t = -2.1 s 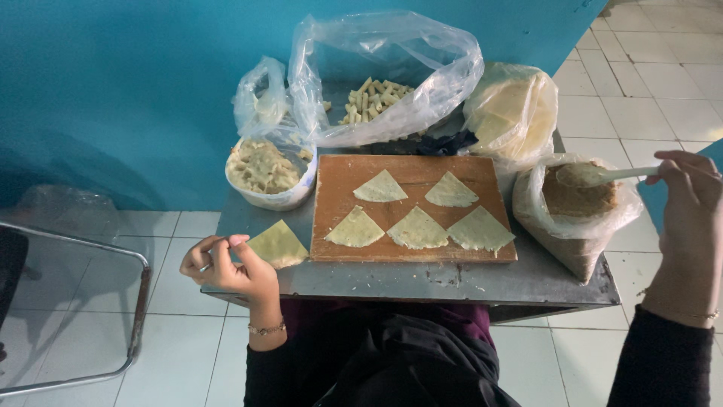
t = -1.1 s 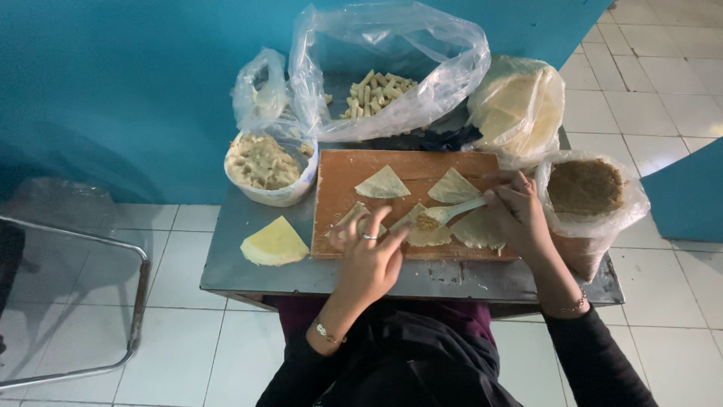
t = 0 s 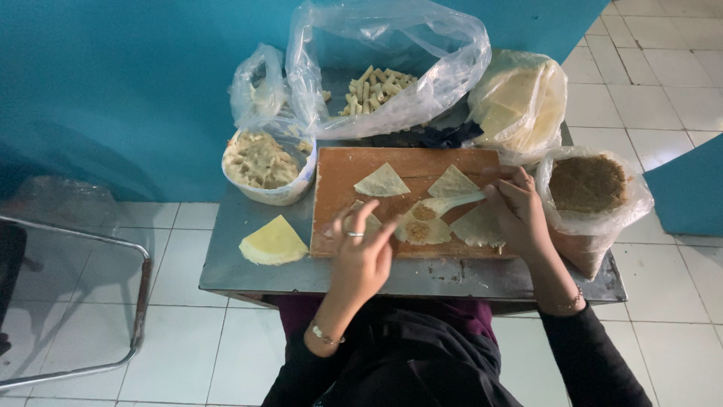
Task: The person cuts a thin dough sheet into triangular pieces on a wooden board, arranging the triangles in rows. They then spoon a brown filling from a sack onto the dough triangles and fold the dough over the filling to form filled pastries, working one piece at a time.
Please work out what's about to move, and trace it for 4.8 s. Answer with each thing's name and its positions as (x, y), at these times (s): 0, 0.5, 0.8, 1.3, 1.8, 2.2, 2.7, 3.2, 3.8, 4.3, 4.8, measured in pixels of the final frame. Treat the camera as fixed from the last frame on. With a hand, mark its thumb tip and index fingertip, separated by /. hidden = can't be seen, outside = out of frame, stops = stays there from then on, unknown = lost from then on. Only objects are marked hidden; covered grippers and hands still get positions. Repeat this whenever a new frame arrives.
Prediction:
white plastic spoon: (452, 202) (385, 203) (387, 208) (387, 208) (387, 208) (393, 205) (394, 205) (472, 188) (614, 187) (618, 187) (593, 191)
left hand: (386, 239)/(399, 222) (332, 240)/(350, 223) (343, 241)/(357, 221) (342, 243)/(357, 223) (343, 243)/(357, 227) (341, 242)/(353, 232) (369, 242)/(353, 203) (359, 227)/(355, 211) (355, 214)/(361, 206) (357, 217)/(364, 210) (400, 233)/(406, 224)
right hand: (488, 191)/(482, 188) (408, 194)/(405, 189) (411, 201)/(410, 194) (412, 200)/(411, 195) (410, 201)/(410, 197) (419, 196)/(417, 190) (424, 197)/(423, 193) (540, 176)/(524, 174) (646, 208)/(644, 211) (672, 200)/(658, 202) (643, 189)/(630, 193)

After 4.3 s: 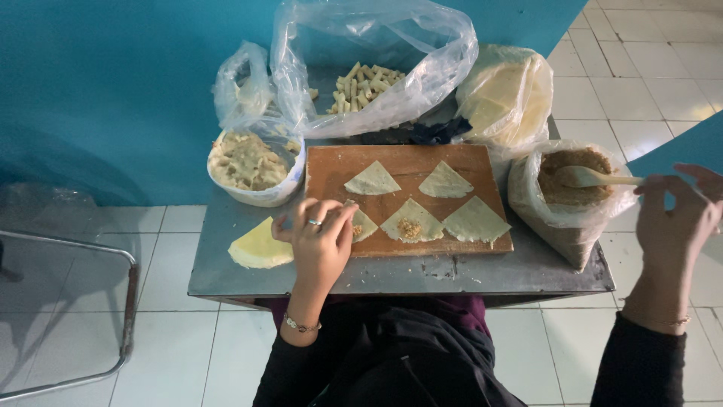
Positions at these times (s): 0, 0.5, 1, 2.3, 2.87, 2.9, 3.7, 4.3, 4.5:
white plastic spoon: (603, 179) (580, 184) (521, 203) (512, 202) (511, 205) (511, 205) (502, 173) (468, 169) (467, 170)
left hand: (349, 216)/(355, 208) (392, 231)/(398, 221) (432, 249)/(440, 234) (455, 243)/(475, 221) (458, 242)/(476, 222) (458, 243)/(477, 222) (434, 224)/(441, 201) (430, 205)/(430, 186) (429, 205)/(430, 186)
right hand: (655, 190)/(642, 192) (627, 180)/(615, 184) (557, 193)/(556, 183) (543, 196)/(541, 189) (543, 198)/(539, 191) (543, 198)/(540, 190) (536, 168)/(539, 164) (500, 170)/(504, 163) (500, 173)/(502, 165)

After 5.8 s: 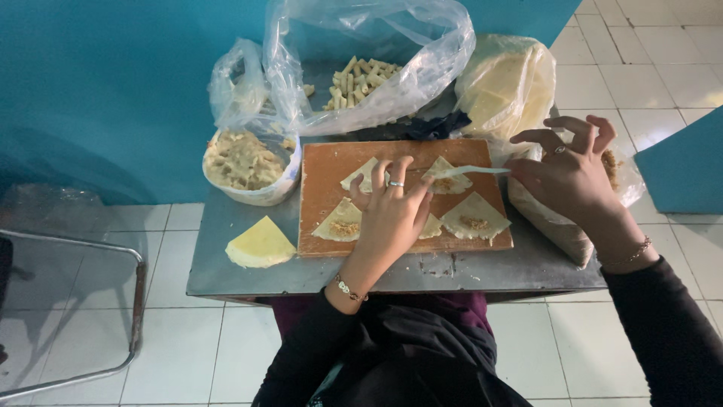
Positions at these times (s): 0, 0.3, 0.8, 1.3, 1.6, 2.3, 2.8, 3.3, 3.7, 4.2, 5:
white plastic spoon: (470, 170) (469, 171) (549, 156) (585, 170) (596, 168) (428, 147) (396, 156) (396, 158) (396, 159) (401, 157) (413, 157)
left hand: (427, 198)/(429, 180) (426, 197)/(428, 182) (407, 199)/(410, 186) (351, 198)/(350, 199) (353, 194)/(354, 191) (341, 199)/(351, 184) (351, 195)/(371, 174) (351, 194)/(370, 172) (349, 204)/(370, 175) (357, 184)/(359, 179) (362, 169)/(365, 170)
right hand: (512, 178)/(517, 176) (509, 179)/(514, 176) (591, 168)/(591, 156) (617, 172)/(617, 165) (635, 157)/(632, 156) (461, 132)/(452, 131) (426, 148)/(419, 144) (425, 150)/(417, 148) (429, 152)/(419, 148) (436, 151)/(425, 146) (444, 152)/(436, 146)

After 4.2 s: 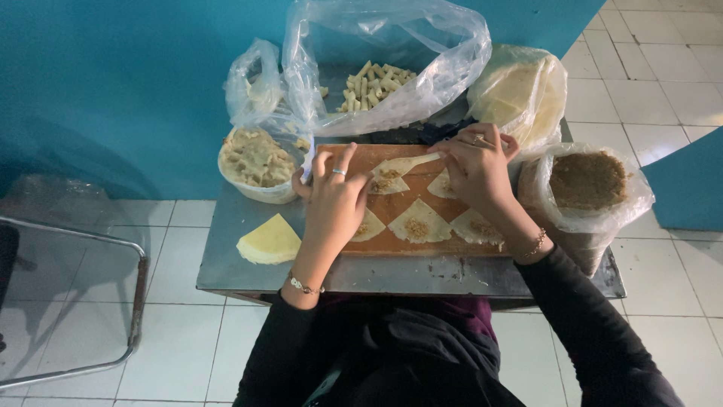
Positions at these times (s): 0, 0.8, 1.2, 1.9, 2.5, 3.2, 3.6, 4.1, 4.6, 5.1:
white plastic spoon: (411, 162) (423, 162) (601, 165) (607, 186) stops
left hand: (366, 186)/(368, 182) (371, 172)/(374, 173) (374, 177)/(385, 172) (392, 233)/(386, 232) (410, 225)/(404, 226) (416, 228)/(420, 206) (416, 229)/(418, 208) (401, 243)/(404, 231) (404, 243)/(409, 233) (414, 230)/(405, 233)
right hand: (445, 157)/(434, 152) (453, 158)/(445, 152) (651, 191)/(637, 178) (445, 240)/(447, 229) (438, 231)/(439, 220) (425, 232)/(444, 206) (424, 237)/(430, 204) (428, 250)/(428, 214) (430, 230)/(428, 228) (421, 230)/(426, 223)

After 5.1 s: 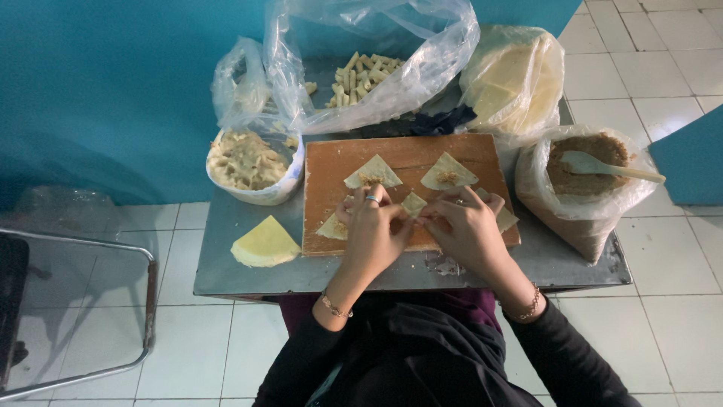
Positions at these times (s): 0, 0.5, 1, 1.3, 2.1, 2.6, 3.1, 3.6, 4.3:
triangular dough wrapper: (413, 209) (412, 207) (413, 207) (413, 206) (414, 205) (412, 203) (412, 204) (411, 199) (409, 195)
left hand: (413, 223)/(404, 226) (411, 215)/(403, 205) (406, 226)/(410, 210) (390, 225)/(404, 207) (395, 219)/(400, 211) (406, 214)/(404, 211) (396, 218)/(405, 208) (398, 218)/(398, 213) (399, 215)/(396, 216)
right hand: (420, 222)/(425, 215) (422, 219)/(422, 209) (430, 225)/(418, 214) (419, 225)/(420, 213) (424, 223)/(417, 210) (424, 220)/(411, 210) (419, 221)/(413, 201) (424, 215)/(416, 202) (427, 211)/(415, 191)

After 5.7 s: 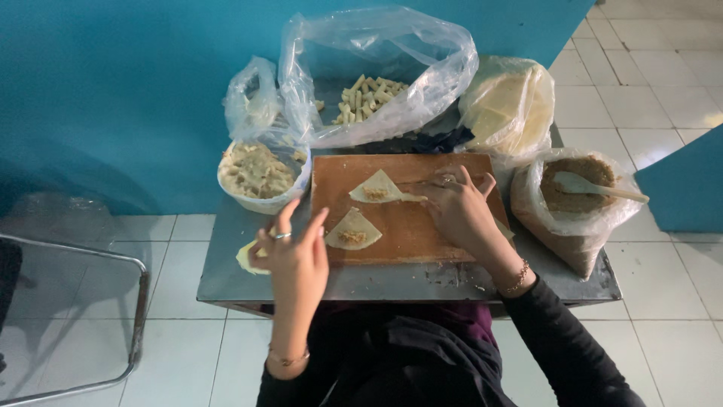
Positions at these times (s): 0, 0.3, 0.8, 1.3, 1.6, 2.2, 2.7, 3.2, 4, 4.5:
left hand: (320, 233)/(326, 212) (304, 237)/(304, 228) (327, 242)/(318, 238) (330, 241)/(326, 242) (331, 239)/(329, 239) (346, 235)/(347, 224) (353, 238)/(353, 221) (351, 249)/(357, 235) (352, 240)/(356, 234) (352, 235)/(343, 229)
right hand: (426, 205)/(415, 188) (416, 189)/(403, 171) (424, 90)/(422, 63) (383, 236)/(388, 223) (378, 239)/(378, 230) (378, 231)/(380, 214) (370, 235)/(369, 219) (371, 242)/(367, 217) (365, 240)/(359, 228) (362, 231)/(360, 222)

